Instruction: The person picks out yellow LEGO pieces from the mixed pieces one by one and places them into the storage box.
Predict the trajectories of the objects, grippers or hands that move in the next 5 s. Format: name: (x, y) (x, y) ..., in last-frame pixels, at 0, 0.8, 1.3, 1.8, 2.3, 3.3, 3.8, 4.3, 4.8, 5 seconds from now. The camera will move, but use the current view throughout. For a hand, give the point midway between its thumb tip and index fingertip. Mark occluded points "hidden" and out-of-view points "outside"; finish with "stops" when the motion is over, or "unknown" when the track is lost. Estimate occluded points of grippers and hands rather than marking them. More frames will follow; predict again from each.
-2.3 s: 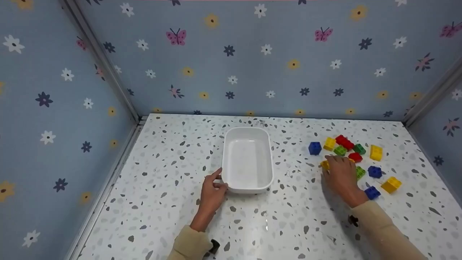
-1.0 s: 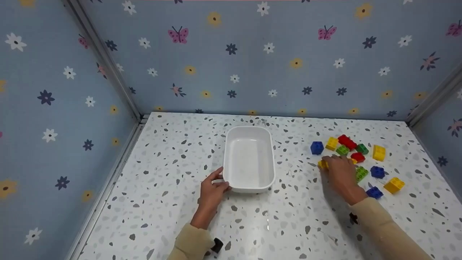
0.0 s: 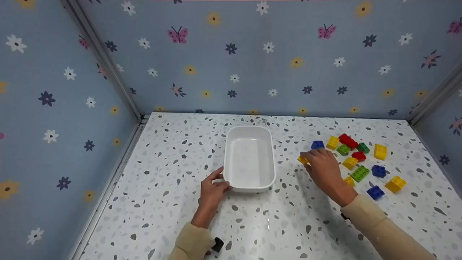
small yellow LEGO brick: (303, 160) (281, 157) (265, 160) (255, 164) (248, 168) (239, 170) stops
right hand: (297, 157) (275, 155) (261, 157) (250, 161) (243, 164) (234, 166) (232, 168) (233, 169) (242, 165) (248, 160)

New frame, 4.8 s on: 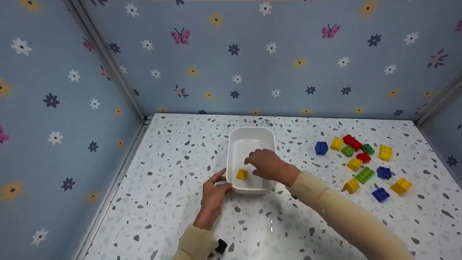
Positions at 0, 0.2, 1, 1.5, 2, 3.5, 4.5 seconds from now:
right hand: (245, 166) (251, 161) (274, 163) (287, 165) (298, 167) (332, 174) (341, 182)

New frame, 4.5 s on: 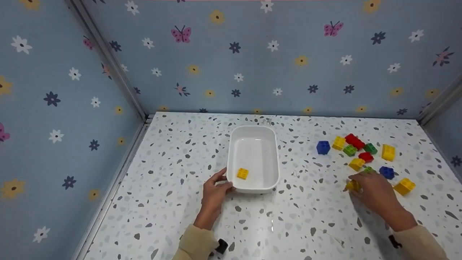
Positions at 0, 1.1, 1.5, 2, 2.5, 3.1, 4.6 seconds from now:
small yellow LEGO brick: (352, 186) (350, 184) (343, 176) (328, 170) (324, 169) (316, 166) (289, 161)
right hand: (343, 182) (342, 180) (335, 174) (320, 167) (315, 166) (308, 162) (281, 157)

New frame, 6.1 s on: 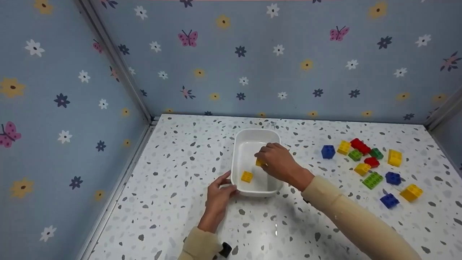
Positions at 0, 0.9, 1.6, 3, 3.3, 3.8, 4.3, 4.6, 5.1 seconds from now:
small yellow LEGO brick: (260, 162) (249, 159) (246, 162) (250, 164) stops
right hand: (253, 158) (242, 155) (240, 157) (253, 151) (264, 147) (281, 144) (301, 143) (311, 144) (327, 142)

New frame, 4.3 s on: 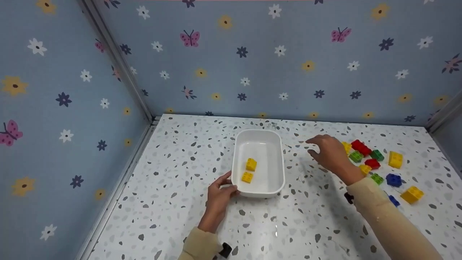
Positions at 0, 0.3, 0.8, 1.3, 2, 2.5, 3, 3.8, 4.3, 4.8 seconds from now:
small yellow LEGO brick: (346, 148) (346, 148) (346, 148) (346, 148) (344, 149) (343, 149) (346, 148) (341, 141) (328, 139) (317, 140)
right hand: (302, 144) (312, 145) (328, 144) (335, 145) (337, 146) (336, 146) (339, 145) (334, 138) (322, 136) (311, 137)

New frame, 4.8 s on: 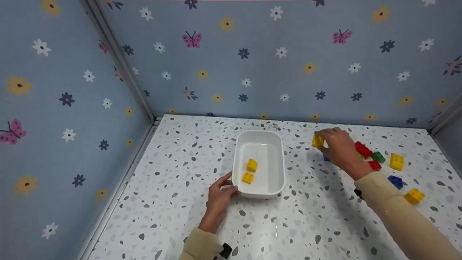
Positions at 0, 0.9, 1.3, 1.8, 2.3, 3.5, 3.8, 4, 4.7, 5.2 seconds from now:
small yellow LEGO brick: (318, 141) (299, 145) (289, 145) (275, 148) (268, 148) (257, 148) (255, 147) (254, 147) (250, 150) (250, 152)
right hand: (312, 138) (292, 141) (282, 141) (268, 145) (260, 145) (250, 145) (248, 144) (247, 143) (245, 146) (246, 147)

